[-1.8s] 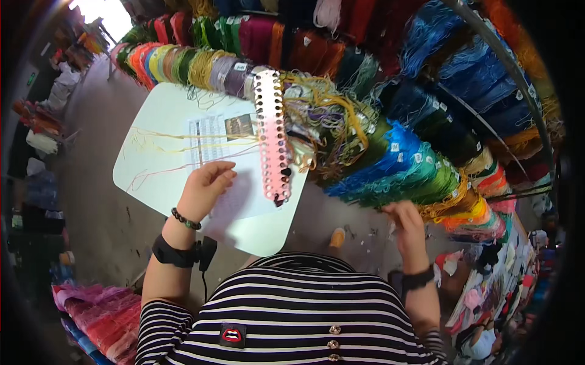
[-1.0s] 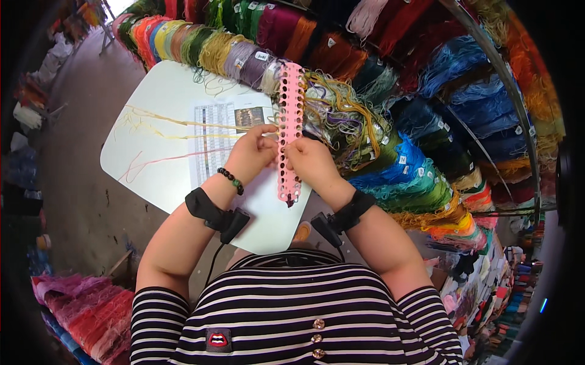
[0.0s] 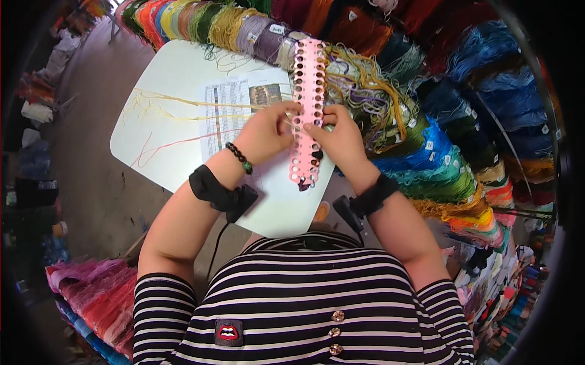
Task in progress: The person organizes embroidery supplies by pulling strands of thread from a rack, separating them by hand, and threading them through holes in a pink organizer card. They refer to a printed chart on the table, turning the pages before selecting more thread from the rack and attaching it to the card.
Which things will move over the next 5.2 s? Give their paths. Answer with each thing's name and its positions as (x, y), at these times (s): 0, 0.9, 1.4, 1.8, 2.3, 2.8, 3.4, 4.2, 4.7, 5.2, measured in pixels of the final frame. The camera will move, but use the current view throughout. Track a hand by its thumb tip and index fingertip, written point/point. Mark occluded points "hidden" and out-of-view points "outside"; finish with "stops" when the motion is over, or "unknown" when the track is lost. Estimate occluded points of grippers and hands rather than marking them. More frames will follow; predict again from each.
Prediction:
pink thread organizer card: (308, 109) (304, 112) (522, 200) stops
thin pale cream thread: (292, 121) (231, 120) (231, 120) hidden hidden hidden hidden hidden hidden hidden
left hand: (290, 134)/(299, 111) (201, 185)/(196, 168) (229, 198)/(222, 177) (222, 198)/(207, 177) (381, 196)/(371, 173) (445, 195)/(439, 178) (545, 217)/(545, 212) (546, 222)/(543, 224) (546, 218)/(544, 221) (546, 212)/(545, 213)
right hand: (316, 123)/(324, 118) (327, 127)/(333, 121) (392, 162)/(394, 154) (493, 200)/(502, 188) (536, 197)/(536, 192) (547, 220)/(547, 222) (544, 227)/(544, 219) (542, 228)/(538, 226) (542, 228)/(542, 221) (543, 229)/(543, 223)

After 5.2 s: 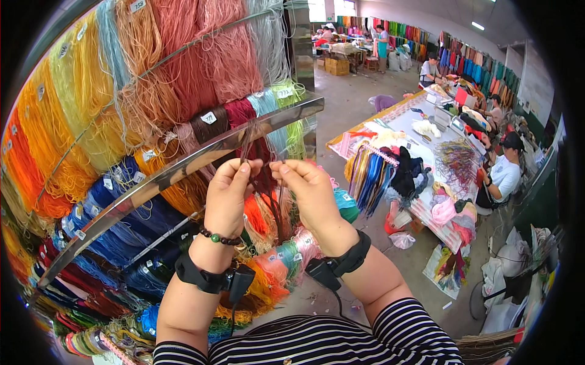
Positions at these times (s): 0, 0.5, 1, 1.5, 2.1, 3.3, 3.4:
bunch of dark brown thread strands: (261, 170) (256, 174) (255, 175) (281, 158) (318, 116) (315, 153) (313, 154)
left hand: (247, 164)/(254, 163) (256, 179)/(264, 179) (251, 182)/(261, 179) (241, 180)/(245, 178) (257, 131)/(239, 136) (260, 129)/(249, 140) (260, 128)/(249, 139)
right hand: (282, 166)/(274, 164) (257, 169)/(252, 172) (260, 169)/(255, 173) (284, 146)/(278, 149) (315, 91)/(318, 98) (502, 276)/(503, 274) (500, 279)/(502, 277)

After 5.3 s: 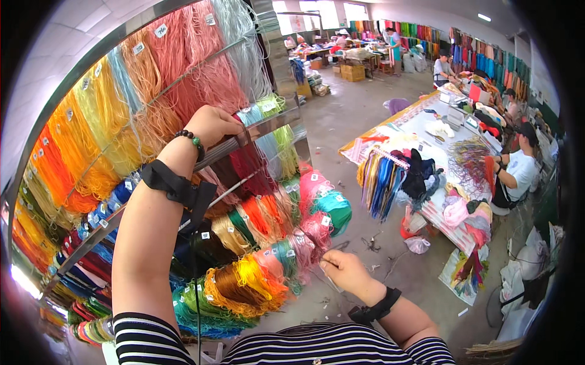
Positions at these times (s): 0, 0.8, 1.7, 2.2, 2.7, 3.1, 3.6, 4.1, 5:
bunch of dark brown thread strands: (297, 228) (238, 154) (247, 190) (255, 190) (255, 193) (252, 200) (248, 196) (292, 232) outside
left hand: (240, 131)/(240, 130) (234, 125)/(237, 128) (189, 107)/(197, 102) (171, 87)/(177, 79) (206, 147)/(209, 162) (157, 161)/(156, 159) (235, 195)/(237, 190) (260, 285)/(266, 285) outside
right hand: (325, 264)/(326, 263) (239, 163)/(243, 151) (254, 204)/(256, 207) (262, 198)/(262, 203) (268, 205)/(269, 214) (263, 203)/(261, 207) (266, 197)/(263, 200) (292, 203)/(287, 192) outside

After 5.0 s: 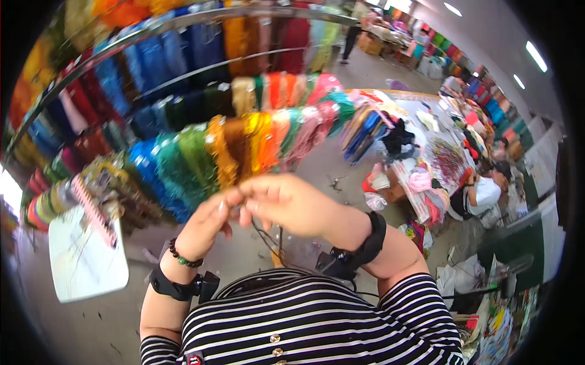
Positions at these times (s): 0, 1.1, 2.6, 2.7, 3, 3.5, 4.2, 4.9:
bunch of dark brown thread strands: (258, 226) (164, 292) (90, 320) (94, 321) (112, 311) (103, 289) (125, 294) (125, 302)
left hand: (224, 201)/(246, 193) (139, 280)/(144, 263) unknown
right hand: (248, 206)/(230, 202) (152, 281)/(126, 254) (202, 258)/(199, 255) (197, 259)/(193, 257) (118, 292)/(100, 279) (57, 236)/(68, 241) (114, 301)/(114, 304) (119, 300)/(126, 310)

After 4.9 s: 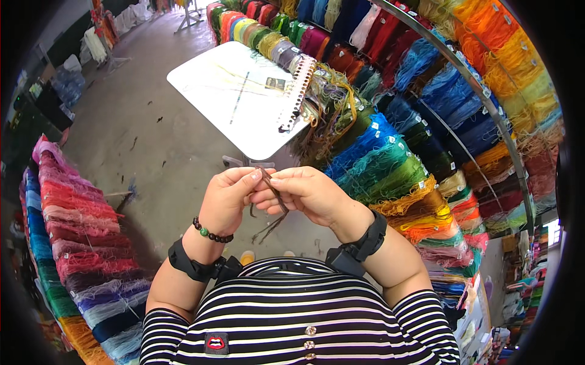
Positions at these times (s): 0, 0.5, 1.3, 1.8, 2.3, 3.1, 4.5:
bunch of dark brown thread strands: (271, 185) (268, 188) (299, 117) (295, 155) (312, 116) (289, 109) (285, 110)
left hand: (257, 174)/(269, 172) (250, 175)/(264, 173) (206, 146)/(217, 147) (287, 152)/(291, 162) (276, 114)/(278, 118) (285, 106)/(288, 99) (282, 112)/(293, 99)
right hand: (274, 180)/(258, 188) (269, 182)/(253, 187) (287, 121)/(285, 133) (306, 154)/(305, 153) (315, 104)/(312, 107) (292, 105)/(289, 115) (301, 105)/(303, 106)

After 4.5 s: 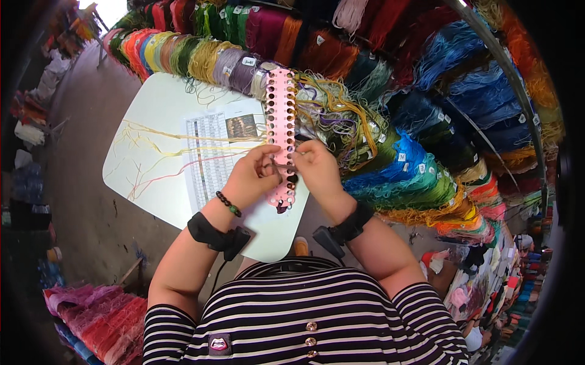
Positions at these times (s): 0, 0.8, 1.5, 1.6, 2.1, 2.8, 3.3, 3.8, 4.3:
bunch of dark brown thread strands: (274, 165) (181, 156) (189, 149) stops
left hand: (275, 179)/(280, 149) (96, 154)/(102, 143) (187, 225)/(177, 218) (192, 223)/(181, 215) (196, 219)/(187, 204) (199, 223)/(187, 206) (181, 215)/(176, 201) (225, 205)/(212, 188) (272, 221)/(256, 204)
right hand: (295, 153)/(297, 151) (289, 155)/(291, 164) (351, 189)/(348, 186) (356, 198)/(352, 196) (343, 212)/(339, 210) (346, 214)/(342, 212) (420, 199)/(414, 194) (508, 187)/(508, 181) (525, 161)/(525, 161)

